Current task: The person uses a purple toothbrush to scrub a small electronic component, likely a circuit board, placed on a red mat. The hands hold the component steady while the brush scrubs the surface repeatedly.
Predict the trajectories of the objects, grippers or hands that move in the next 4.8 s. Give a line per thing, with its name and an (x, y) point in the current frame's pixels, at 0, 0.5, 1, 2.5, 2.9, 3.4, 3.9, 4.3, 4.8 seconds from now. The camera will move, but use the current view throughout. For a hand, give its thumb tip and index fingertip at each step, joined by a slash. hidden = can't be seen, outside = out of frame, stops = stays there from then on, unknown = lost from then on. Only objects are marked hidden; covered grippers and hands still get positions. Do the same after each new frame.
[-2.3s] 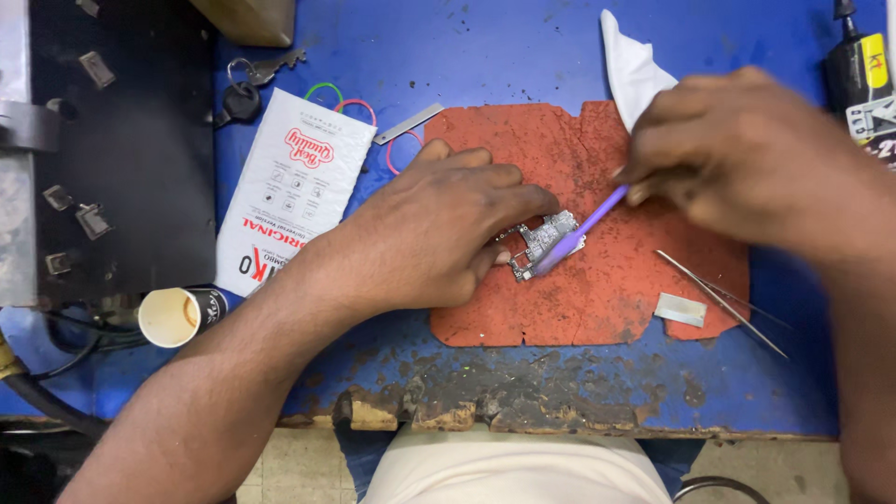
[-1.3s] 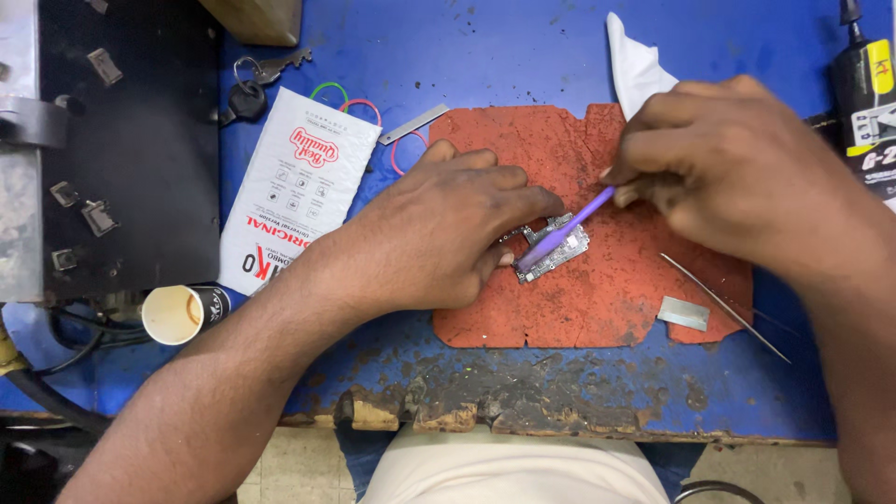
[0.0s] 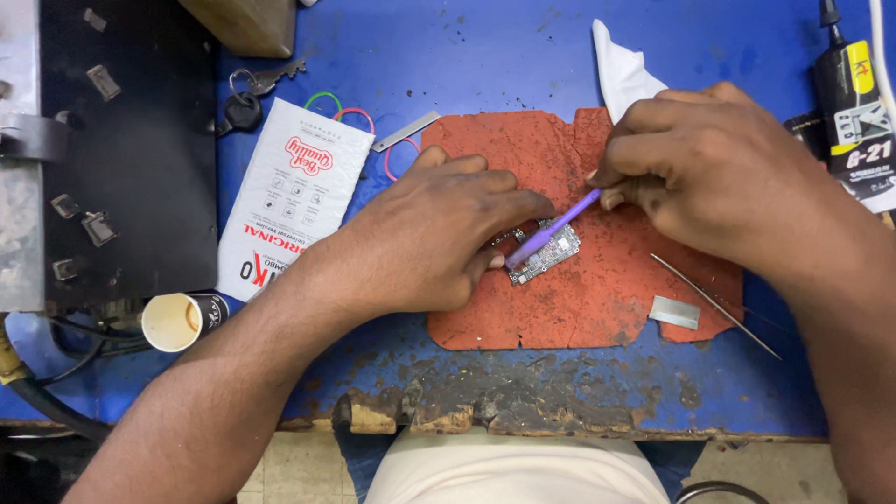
purple toothbrush: (557, 225) (591, 199) (560, 225) (586, 226) (601, 215) (569, 241) (578, 231) (597, 199) (551, 230)
right hand: (642, 178)/(625, 175) (645, 180)/(643, 159) (643, 180)/(625, 170) (631, 197)/(616, 181) (655, 184)/(648, 170) (656, 197)/(632, 189) (624, 197)/(610, 189) (653, 173)/(649, 154) (635, 183)/(617, 177)

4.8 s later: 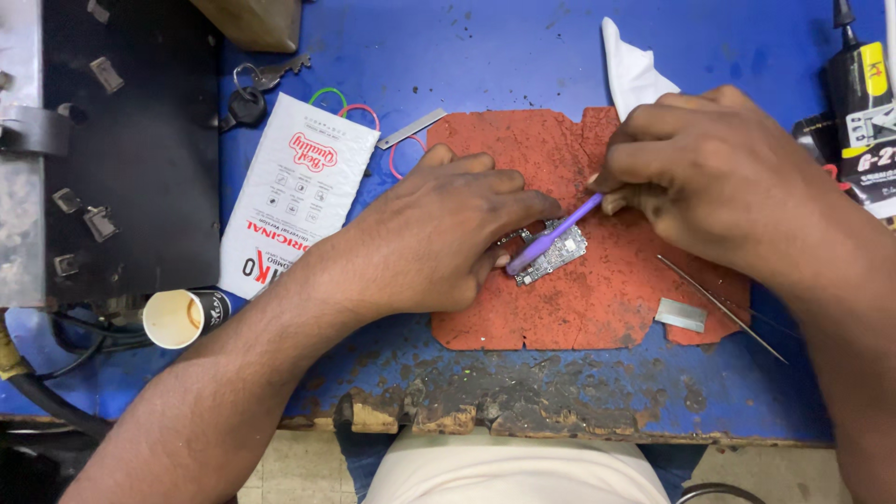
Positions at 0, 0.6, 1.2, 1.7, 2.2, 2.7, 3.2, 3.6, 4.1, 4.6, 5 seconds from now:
purple toothbrush: (559, 231) (580, 213) (593, 204) (582, 212) (569, 220) (600, 196) (571, 221) (591, 209) (574, 220) (600, 209) (597, 213)
right hand: (645, 185)/(626, 178) (658, 184)/(646, 170) (682, 165)/(641, 158) (665, 176)/(627, 166) (670, 179)/(637, 171) (677, 168)/(648, 150) (668, 175)/(637, 167) (666, 183)/(640, 165) (671, 180)/(638, 172) (678, 167)/(644, 162) (663, 176)/(632, 163)

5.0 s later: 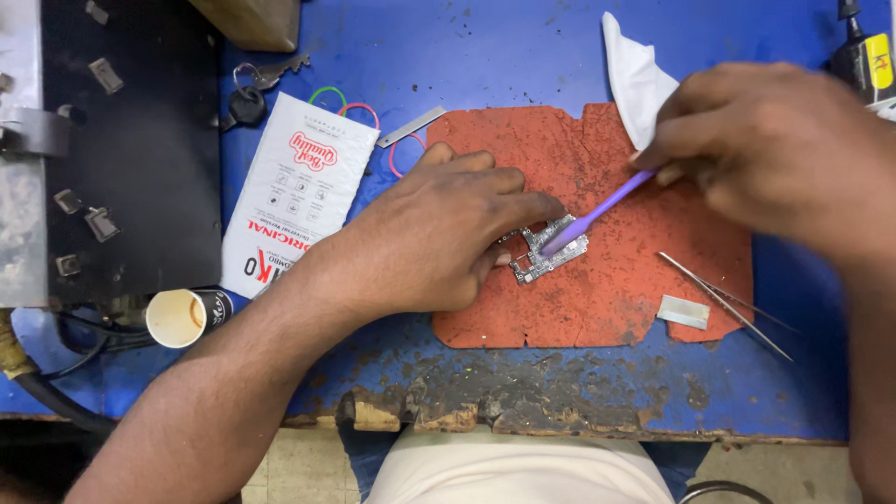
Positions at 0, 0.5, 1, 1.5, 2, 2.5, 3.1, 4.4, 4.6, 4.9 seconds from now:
purple toothbrush: (598, 211) (573, 237) (610, 209) (564, 242) (606, 196) (582, 212) (576, 218) hidden hidden hidden
left hand: (507, 260)/(557, 220) (505, 257)/(554, 220) (505, 257)/(555, 217) (504, 256)/(555, 216) (500, 256)/(555, 215) (504, 257)/(551, 221) (506, 254)/(554, 216) (536, 235)/(551, 209) (517, 228)/(532, 205) (521, 229)/(531, 203)
right hand: (664, 174)/(633, 160) (669, 199)/(638, 186) (682, 168)/(649, 157) (666, 189)/(614, 182) (698, 154)/(657, 146) (660, 177)/(636, 163) (673, 175)/(638, 166) unknown

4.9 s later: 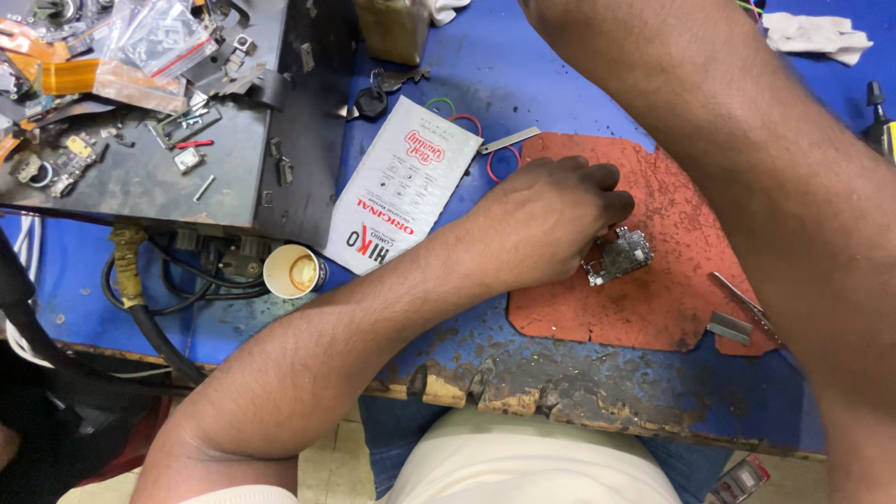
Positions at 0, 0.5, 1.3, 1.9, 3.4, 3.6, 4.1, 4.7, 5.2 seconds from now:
purple toothbrush: hidden hidden hidden (671, 245) (651, 264) (637, 271) (649, 262) (652, 244) (636, 246)
left hand: (592, 245)/(606, 223) (590, 240)/(605, 223) (594, 234)/(613, 220) (585, 171)/(597, 165) (585, 188)/(587, 184) stops
right hand: (564, 13)/(572, 15) (567, 21)/(574, 20) (752, 45)/(756, 38) (741, 236)/(726, 213) (720, 258)/(700, 230) (718, 255)/(702, 230) (718, 255)/(703, 230) (715, 241)/(700, 215) (721, 237)/(707, 209)

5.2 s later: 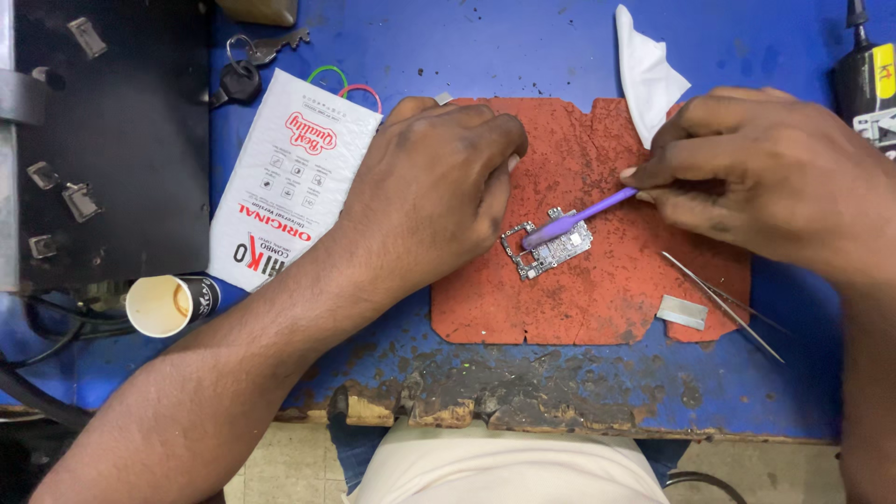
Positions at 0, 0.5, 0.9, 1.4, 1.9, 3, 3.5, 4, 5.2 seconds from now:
purple toothbrush: (581, 216) (597, 202) (591, 211) (592, 209) (627, 192) (589, 234) (590, 221) (595, 213) (566, 242)
right hand: (675, 198)/(657, 166) (677, 190)/(665, 159) (675, 197)/(656, 167) (679, 192)/(662, 163) (688, 184)/(669, 157) (670, 212)/(650, 186) (664, 201)/(653, 174) (654, 205)/(644, 176) (653, 222)/(646, 196)

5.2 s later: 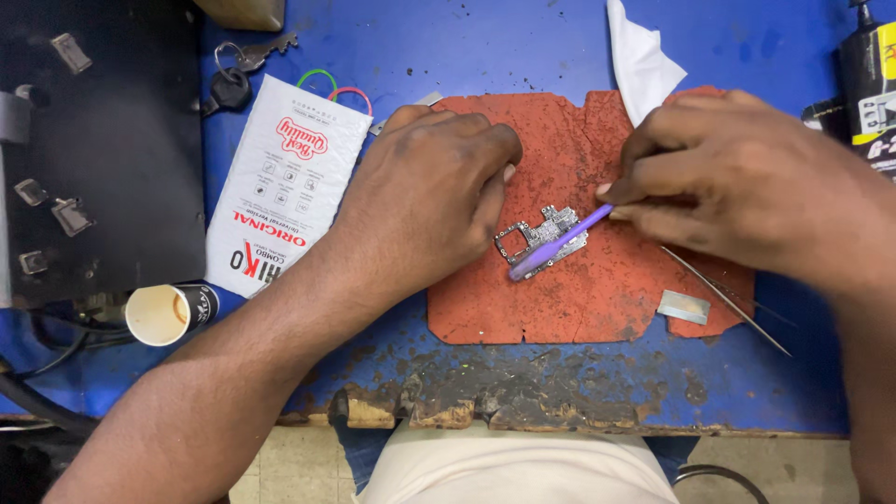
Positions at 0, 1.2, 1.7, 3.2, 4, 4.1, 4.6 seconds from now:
purple toothbrush: (563, 239) (606, 223) (568, 233) (598, 202) (564, 224) (591, 198) (614, 175)
right hand: (651, 216)/(643, 191) (660, 211)/(643, 182) (650, 206)/(636, 179) (646, 192)/(632, 166) (652, 203)/(637, 179) (665, 181)/(657, 158) (679, 134)/(674, 125)

